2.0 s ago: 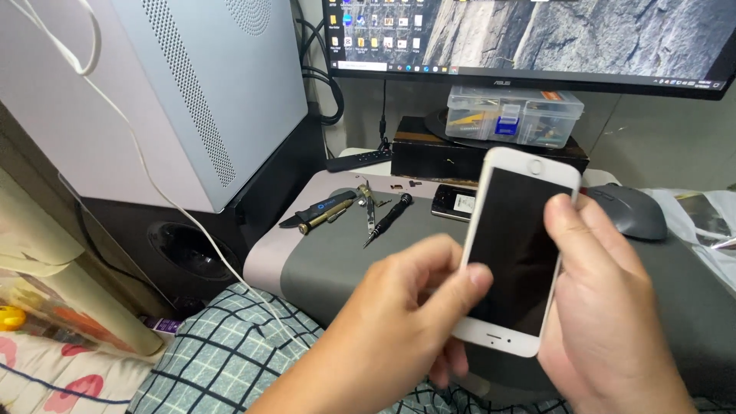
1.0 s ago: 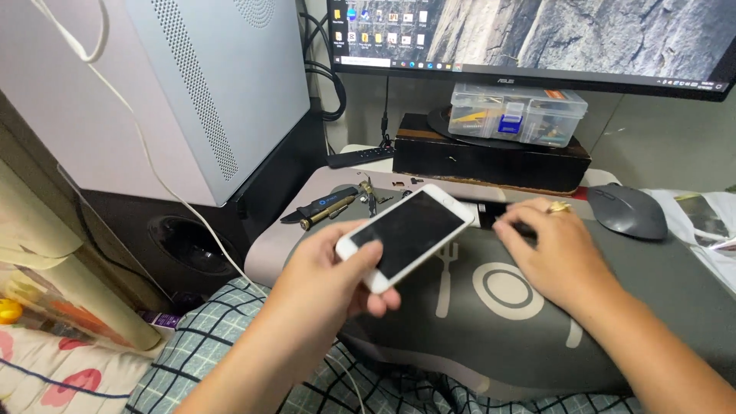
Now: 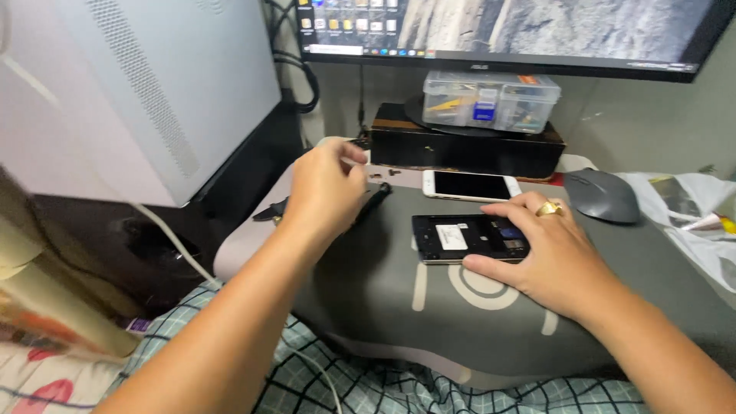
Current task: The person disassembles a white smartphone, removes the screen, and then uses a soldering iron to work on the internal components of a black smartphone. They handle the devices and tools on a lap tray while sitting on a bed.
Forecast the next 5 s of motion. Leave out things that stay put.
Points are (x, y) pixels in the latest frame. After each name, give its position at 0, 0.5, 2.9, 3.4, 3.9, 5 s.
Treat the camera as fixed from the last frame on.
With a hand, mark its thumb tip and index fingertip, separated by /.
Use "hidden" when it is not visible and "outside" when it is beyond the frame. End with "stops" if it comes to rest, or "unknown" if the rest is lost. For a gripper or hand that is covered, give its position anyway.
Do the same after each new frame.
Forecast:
black smartphone with exposed back: (477, 239) (477, 243) hidden hidden hidden (484, 259)
black precision screwdriver: (373, 204) (379, 195) hidden hidden (540, 234) (391, 175)
left hand: (355, 169)/(368, 167) (374, 199)/(353, 209) (642, 304)/(656, 282) (635, 275)/(617, 292) (518, 263)/(501, 276) (411, 183)/(375, 139)

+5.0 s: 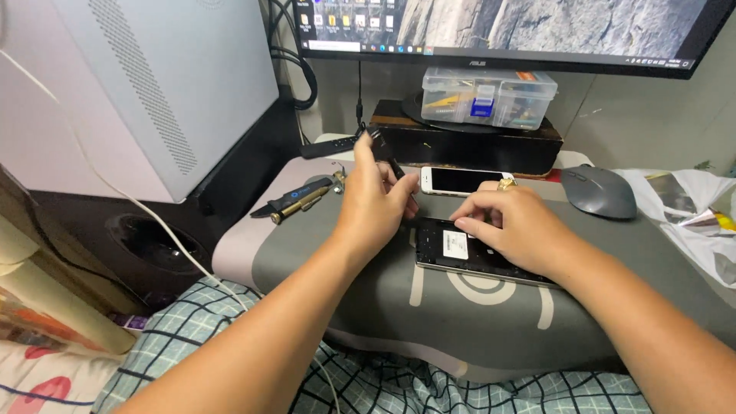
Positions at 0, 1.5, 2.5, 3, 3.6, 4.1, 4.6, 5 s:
black precision screwdriver: (391, 167) (445, 172) (444, 175) (438, 173) (398, 160) (353, 147) (325, 212) (321, 220)
left hand: (410, 176)/(375, 133) (445, 196)/(442, 118) (451, 188)/(450, 121) (445, 185)/(443, 120) (408, 166)/(395, 155) (370, 147)/(357, 138) (318, 220)/(309, 211) (284, 211)/(280, 207)

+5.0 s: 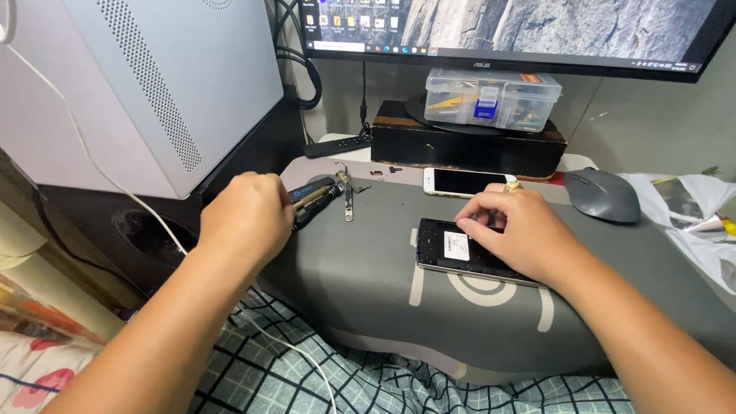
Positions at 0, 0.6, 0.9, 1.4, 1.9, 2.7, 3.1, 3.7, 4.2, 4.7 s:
gold precision screwdriver: (308, 199) (292, 164) (341, 160) (398, 164) (419, 175) (435, 179) (439, 177) (440, 174) (416, 164) (418, 173)
left hand: (284, 208)/(280, 204) (278, 142)/(268, 146) (326, 137)/(326, 143) (408, 181)/(377, 116) (426, 192)/(410, 134) (438, 201)/(438, 142) (437, 197)/(443, 142) (435, 199)/(443, 139) (423, 184)/(410, 130) (427, 194)/(417, 129)

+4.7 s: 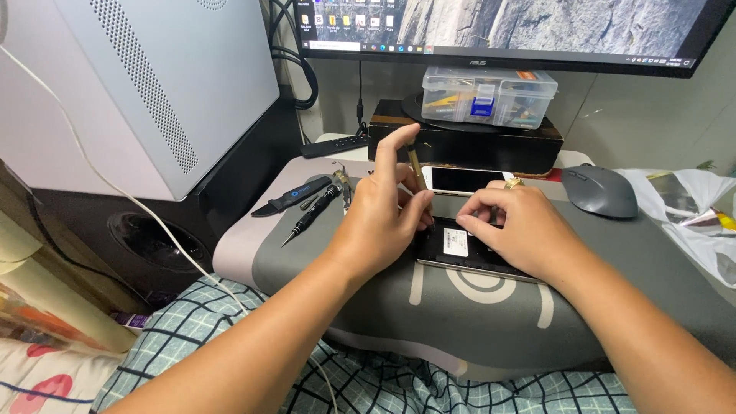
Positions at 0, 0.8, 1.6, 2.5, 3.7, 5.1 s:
black smartphone with exposed back: (481, 251) (481, 251) (480, 250) (480, 250) (478, 243) (500, 260)
gold precision screwdriver: (417, 173) (431, 174) (425, 174) (367, 163) (380, 180) (380, 181)
left hand: (426, 193)/(415, 128) (436, 196)/(438, 133) (432, 201)/(422, 126) (379, 168)/(371, 163) (395, 195)/(366, 144) (394, 197)/(367, 142)
right hand: (464, 223)/(465, 224) (464, 224)/(463, 222) (464, 225)/(463, 223) (465, 225)/(464, 223) (476, 218)/(477, 220) (493, 223)/(490, 194)

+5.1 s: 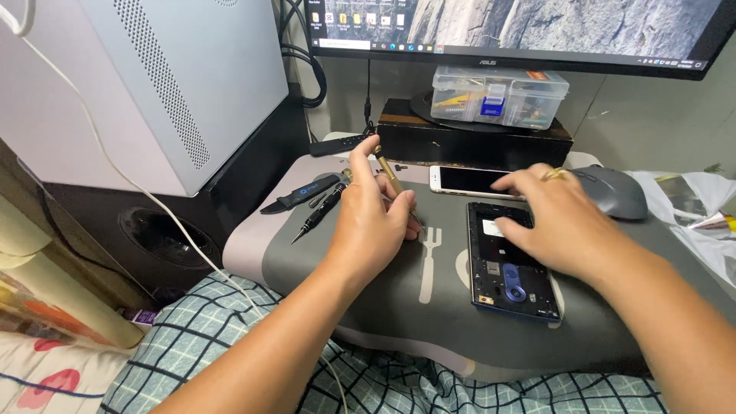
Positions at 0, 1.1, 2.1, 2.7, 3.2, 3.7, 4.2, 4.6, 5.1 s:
black smartphone with exposed back: (509, 260) (479, 242) stops
gold precision screwdriver: (391, 179) (397, 167) (446, 171) (455, 170) (481, 169) (476, 165) (469, 166) (379, 149) (378, 151)
left hand: (405, 195)/(379, 140) (411, 187)/(383, 124) (456, 192)/(445, 127) (458, 196)/(458, 126) (466, 194)/(497, 131) (469, 188)/(490, 126) (462, 194)/(476, 124) (392, 167)/(385, 151) (389, 160)/(380, 155)
right hand: (503, 223)/(500, 194) (482, 240)/(477, 218) (477, 265)/(477, 220) (477, 273)/(475, 219) (477, 269)/(478, 218) stops

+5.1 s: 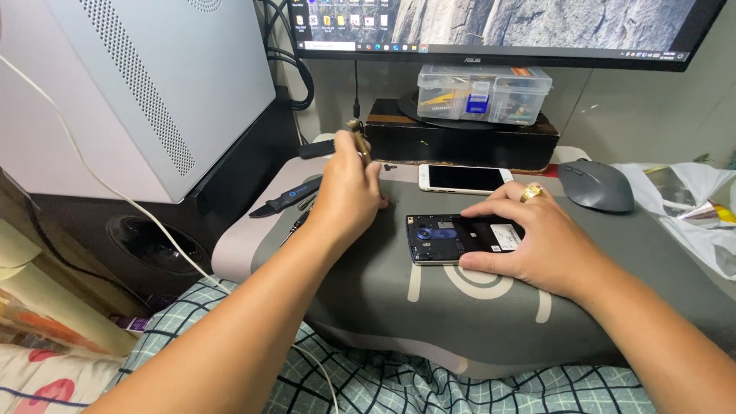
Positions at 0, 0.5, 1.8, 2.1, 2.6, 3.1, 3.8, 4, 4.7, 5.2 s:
gold precision screwdriver: (363, 152) (378, 156) (408, 162) (411, 160) (414, 161) (400, 165) (423, 164) (428, 166) (421, 160) (418, 159)
left hand: (375, 161)/(366, 156) (392, 167)/(366, 132) (411, 184)/(414, 121) (411, 184)/(418, 121) (412, 183)/(425, 123) (405, 181)/(400, 123) (417, 182)/(434, 124) (427, 186)/(444, 128) (416, 175)/(431, 120) (420, 184)/(428, 119)

